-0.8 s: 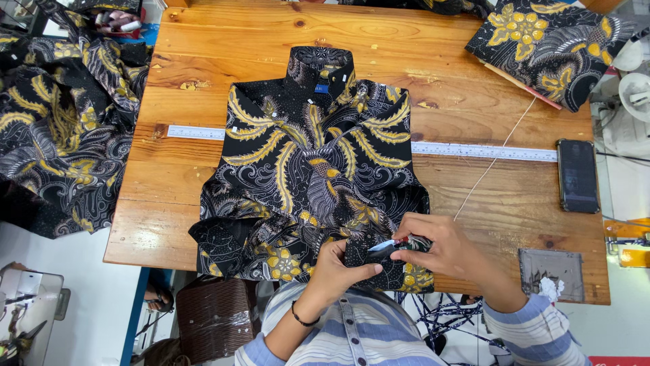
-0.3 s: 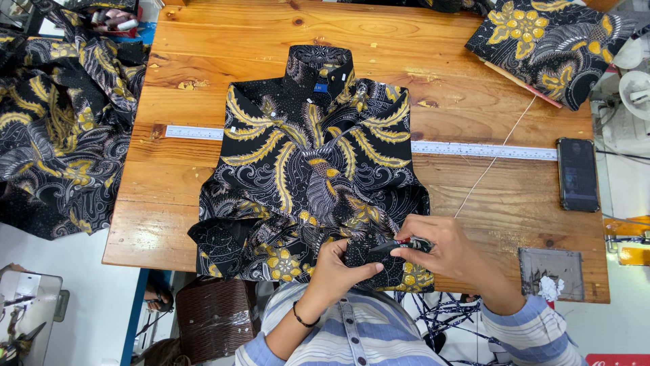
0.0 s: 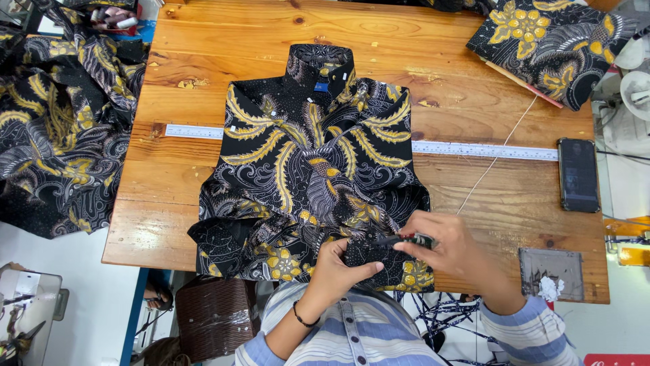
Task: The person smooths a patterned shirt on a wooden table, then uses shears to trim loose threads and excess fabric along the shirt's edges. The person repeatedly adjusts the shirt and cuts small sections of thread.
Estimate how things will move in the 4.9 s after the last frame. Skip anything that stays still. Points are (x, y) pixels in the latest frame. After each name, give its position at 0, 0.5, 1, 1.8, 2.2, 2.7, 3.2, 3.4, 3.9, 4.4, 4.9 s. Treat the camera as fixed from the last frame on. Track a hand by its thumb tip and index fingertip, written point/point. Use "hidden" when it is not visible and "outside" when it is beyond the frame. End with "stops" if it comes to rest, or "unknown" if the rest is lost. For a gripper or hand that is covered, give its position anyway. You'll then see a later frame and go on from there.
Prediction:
black and gold batik shirt: (315, 188) (308, 188) (314, 185) (265, 106) (283, 154) (284, 166) (277, 166) (266, 163) (260, 161) (258, 130) (264, 120)
red and green thread snips: (404, 240) (502, 166) (512, 151) (512, 151) (512, 151) (512, 151) (512, 151) (512, 151) (512, 151) (505, 137) (441, 138)
left hand: (380, 267)/(377, 253) (378, 278)/(387, 281) (279, 173)/(267, 125) (167, 216)/(129, 212) (100, 236)/(97, 223) (108, 167)/(146, 155) (129, 147)/(150, 144) (114, 148)/(137, 146) (318, 98)/(305, 74) (375, 111)/(370, 101) (380, 101)/(374, 95)
right hand: (400, 246)/(409, 233) (482, 189)/(498, 175) (426, 238)/(427, 242) (426, 119)/(452, 118) (491, 137)/(501, 116) (284, 163)/(285, 134) (331, 106)/(347, 107) (386, 117)/(394, 117) (403, 99)/(413, 95) (489, 118)/(496, 101) (442, 107)/(437, 111)

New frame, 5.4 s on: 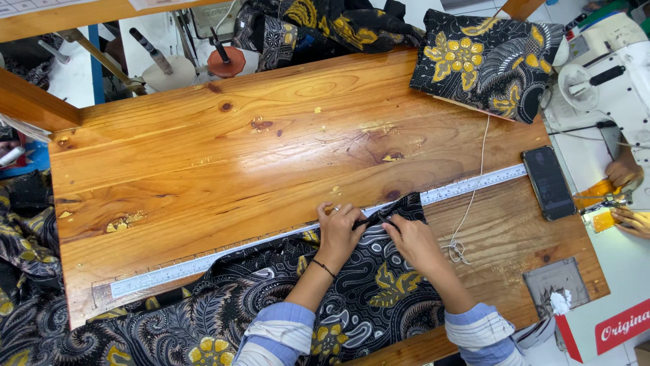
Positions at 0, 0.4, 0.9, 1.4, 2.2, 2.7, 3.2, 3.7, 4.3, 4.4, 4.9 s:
black and gold batik shirt: (249, 305) (248, 307) (249, 307) (248, 309) (249, 310) (246, 310) (248, 309) (253, 301) (252, 301) (252, 301) (240, 332)
red and green thread snips: (392, 222) (386, 210) (390, 210) (397, 216) (389, 222) (388, 223) (401, 225) (410, 243) (395, 246) (397, 247) (450, 275)
left hand: (365, 226)/(362, 221) (364, 226)/(362, 221) (364, 225)/(362, 221) (364, 225)/(362, 222) (364, 226)/(363, 223) (365, 226)/(364, 222) (367, 247)/(361, 233) (365, 241)/(372, 241) (368, 244)/(372, 241) (367, 244)/(372, 241) (337, 288)/(346, 263)
right hand: (383, 223)/(394, 225) (377, 217)/(380, 206) (381, 216)/(380, 210) (388, 221)/(400, 216) (382, 226)/(396, 226) (383, 223)/(396, 224) (395, 227)/(398, 219) (399, 241)/(409, 233) (390, 248)/(402, 247) (390, 246)/(403, 246) (434, 267)/(452, 243)

